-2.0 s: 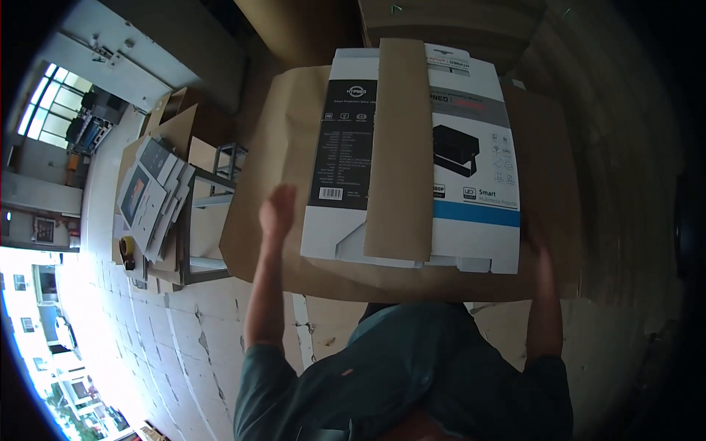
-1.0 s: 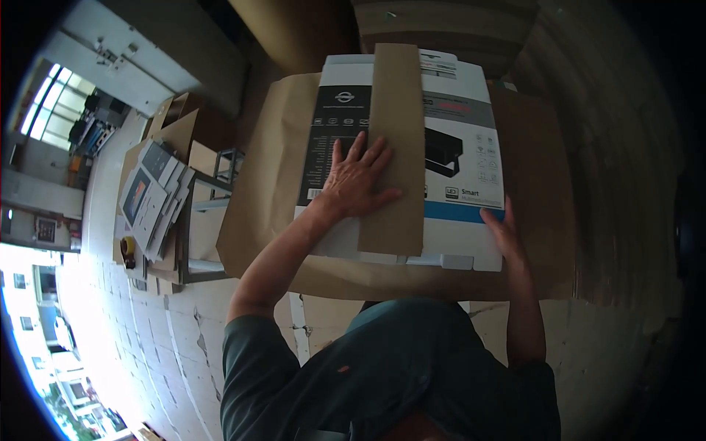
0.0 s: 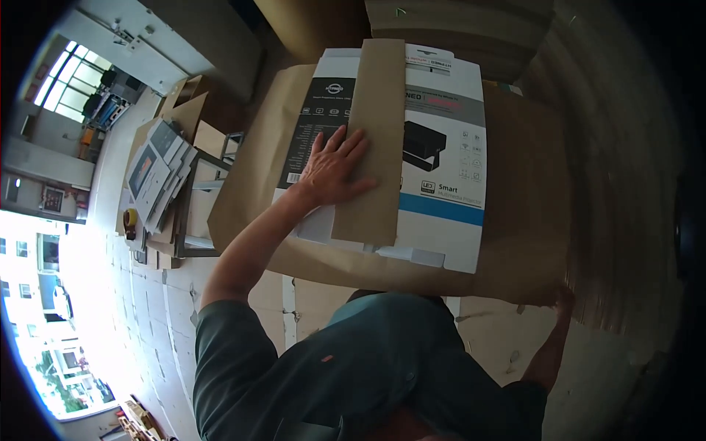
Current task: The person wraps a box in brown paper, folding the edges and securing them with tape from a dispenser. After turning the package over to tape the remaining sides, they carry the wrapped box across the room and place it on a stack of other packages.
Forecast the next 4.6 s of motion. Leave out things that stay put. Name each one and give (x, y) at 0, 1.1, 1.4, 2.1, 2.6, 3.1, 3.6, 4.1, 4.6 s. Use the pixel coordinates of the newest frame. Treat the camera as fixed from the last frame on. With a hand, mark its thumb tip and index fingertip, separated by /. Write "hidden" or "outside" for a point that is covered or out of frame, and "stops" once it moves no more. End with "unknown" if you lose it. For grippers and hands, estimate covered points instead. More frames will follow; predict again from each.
large brown wrapping paper sheet: (524, 193) (430, 176) (423, 178) (404, 182) (412, 178) (413, 168) (425, 179) (413, 171) hidden
narrow brown paper strip: (375, 143) (375, 143) (375, 143) (375, 143) (375, 143) (366, 143) (347, 150) (347, 150) (355, 143)
left hand: (372, 183)/(363, 137) (371, 182)/(364, 138) (379, 193)/(381, 151) (380, 181)/(385, 146) (374, 177)/(377, 138) (340, 97)/(345, 92) (315, 170)/(329, 152) (298, 207)/(308, 178) (344, 128)/(357, 124)
right hand: (558, 285)/(559, 287) (368, 284)/(358, 277) (361, 283)/(353, 275) (435, 195)/(467, 174) unknown

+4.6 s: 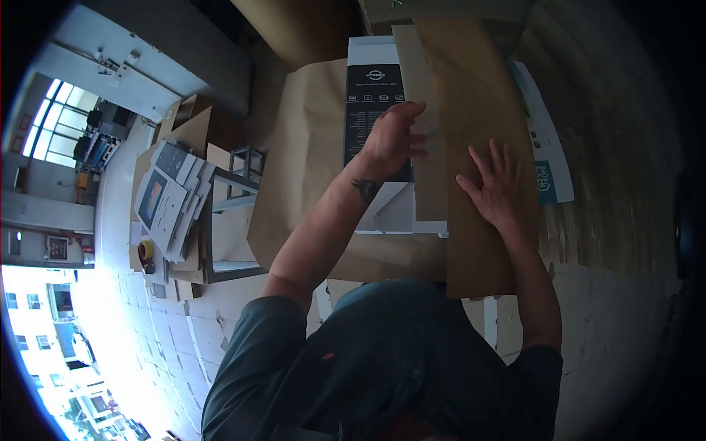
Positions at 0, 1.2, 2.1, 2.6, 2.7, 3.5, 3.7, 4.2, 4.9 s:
large brown wrapping paper sheet: hidden hidden hidden (480, 143) (481, 146) (484, 135) (483, 137) (483, 149) (487, 164)
left hand: (415, 108)/(418, 106) (422, 163)/(422, 154) (419, 159)/(408, 135) (411, 152)/(406, 128) (411, 155)/(406, 130) (448, 133)/(447, 100) (449, 135)/(447, 102) (448, 129)/(442, 101) (447, 126)/(445, 101)

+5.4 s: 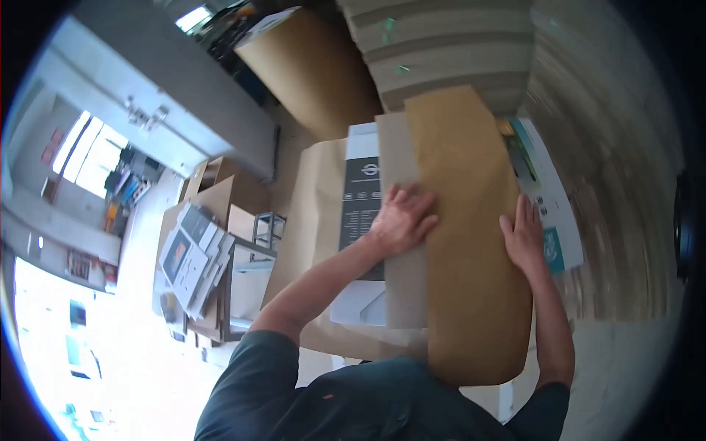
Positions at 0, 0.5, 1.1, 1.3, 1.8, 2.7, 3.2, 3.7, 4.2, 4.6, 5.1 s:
large brown wrapping paper sheet: (469, 226) (468, 232) (465, 235) (465, 232) (453, 233) (305, 283) (367, 263) (359, 254) (383, 247) (372, 227) (376, 191)
left hand: (432, 220)/(430, 194) (423, 218)/(411, 183) (409, 228)/(397, 189) (407, 227)/(395, 188) (286, 266)/(266, 257) (272, 336)/(269, 335) (375, 351)/(377, 342) (360, 362)/(363, 350) (321, 204)/(326, 193) (306, 132)/(305, 122) (361, 75)/(361, 76)
right hand: (500, 216)/(518, 195) (432, 243)/(439, 209) (432, 249)/(435, 213) (429, 249)/(430, 214) (430, 250)/(431, 216) (427, 250)/(428, 216) (413, 239)/(425, 210) (399, 232)/(417, 227) (406, 238)/(420, 238) (403, 242)/(416, 246) (400, 245)/(410, 253)

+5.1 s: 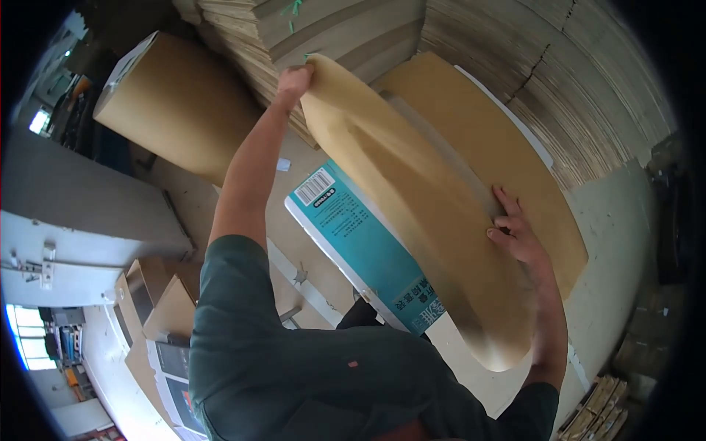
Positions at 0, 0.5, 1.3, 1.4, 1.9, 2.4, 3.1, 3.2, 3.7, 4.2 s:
large brown wrapping paper sheet: (430, 198) (451, 213) (453, 214) (441, 208) (435, 200) (420, 196) (426, 194) (440, 207) (475, 237) (462, 235)
left hand: (311, 70)/(305, 71) (466, 250)/(482, 215) (436, 145)/(430, 130) (414, 119)/(401, 110) (395, 96)/(378, 76) (315, 82)/(321, 92) (378, 115)/(371, 91) (436, 191)/(445, 159) (490, 214)/(502, 195) (494, 213)/(504, 194)
right hand: (491, 235)/(501, 236) (491, 235)/(496, 235) (486, 222)/(500, 207) (488, 221)/(502, 206) (489, 222)/(501, 206) (491, 221)/(501, 204) (490, 223)/(502, 205) (490, 223)/(503, 206) (493, 222)/(508, 203) (551, 316)/(545, 313)

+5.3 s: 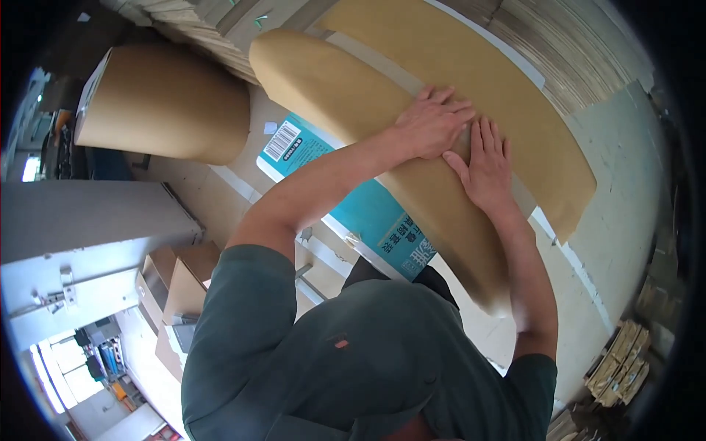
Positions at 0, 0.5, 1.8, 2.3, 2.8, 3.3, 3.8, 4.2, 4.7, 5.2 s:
large brown wrapping paper sheet: (419, 149) (381, 143) (422, 150) (415, 153) (426, 149) (404, 128) (394, 130) (377, 119) (388, 117) (399, 110)
red tape dispenser with yellow tape: (254, 425) (254, 425) (243, 423) (203, 321) (381, 45) (463, 48) (493, 88) (292, 168) (310, 160) (310, 160)
left hand: (461, 126)/(469, 108) (457, 133)/(451, 121) (232, 418)/(242, 424) (200, 309)/(191, 295) (386, 32)/(402, 30) (466, 40)/(469, 35) (470, 41)/(485, 41) (302, 158)/(314, 154) (341, 204)/(356, 183) (383, 167)/(401, 121)
right hand: (447, 154)/(478, 122) (468, 133)/(466, 118) (483, 125)/(481, 107) (462, 143)/(480, 121) (461, 147)/(482, 125) (455, 142)/(480, 121) (432, 113)/(466, 100) (435, 111)/(467, 100) (437, 113)/(468, 104) (422, 116)/(467, 103)

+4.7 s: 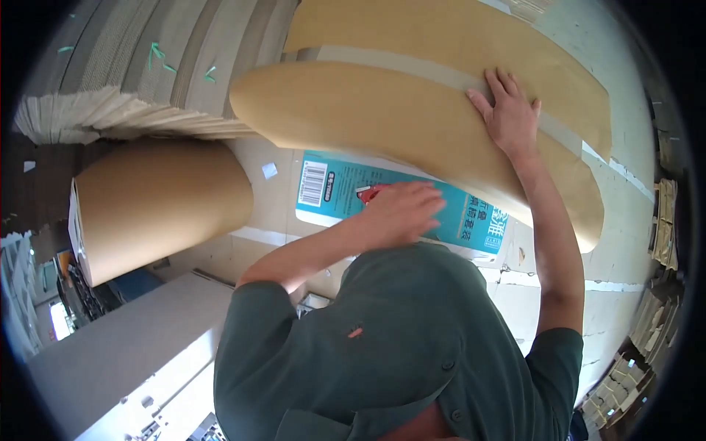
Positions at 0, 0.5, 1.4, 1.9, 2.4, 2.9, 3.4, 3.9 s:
large brown wrapping paper sheet: (425, 116) (442, 107) (440, 117) (449, 113) (439, 109) (432, 105) (434, 122) (432, 102)
red tape dispenser with yellow tape: (373, 195) (373, 195) (401, 206) (312, 112) outside (429, 31) (424, 61) (422, 126)
left hand: (427, 225)/(433, 197) (457, 173)/(452, 119) (399, 199)/(394, 183) (330, 87)/(361, 70) outside (445, 25)/(455, 11) (436, 54)/(452, 42) (424, 119)/(445, 92)
right hand: (473, 94)/(493, 72) (464, 104)/(494, 73) (485, 91)/(492, 71) (487, 94)/(494, 76) (490, 91)/(496, 74) stops

